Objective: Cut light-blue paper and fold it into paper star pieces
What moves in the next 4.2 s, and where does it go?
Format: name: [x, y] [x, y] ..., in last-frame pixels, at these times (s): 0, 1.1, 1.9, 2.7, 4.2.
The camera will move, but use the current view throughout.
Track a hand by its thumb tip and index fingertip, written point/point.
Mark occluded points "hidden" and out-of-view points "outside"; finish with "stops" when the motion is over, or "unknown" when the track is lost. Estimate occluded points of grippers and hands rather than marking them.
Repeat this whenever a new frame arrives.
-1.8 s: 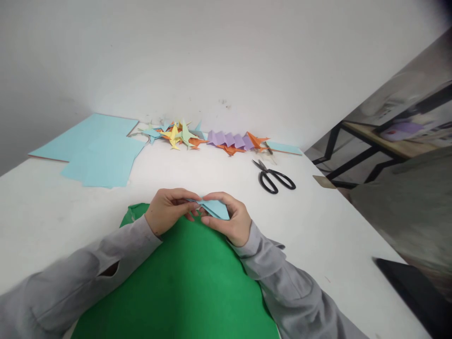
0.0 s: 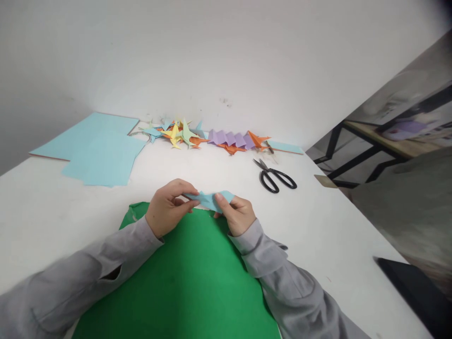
left hand: [201, 202]/[201, 195] [204, 204]/[202, 195] [202, 204]/[202, 201] [206, 207]/[204, 206] [206, 207]/[203, 207]
right hand: [214, 194]/[212, 208] [206, 211]/[203, 197] [205, 210]/[204, 202] [204, 209]/[205, 206] [206, 208]/[208, 207]

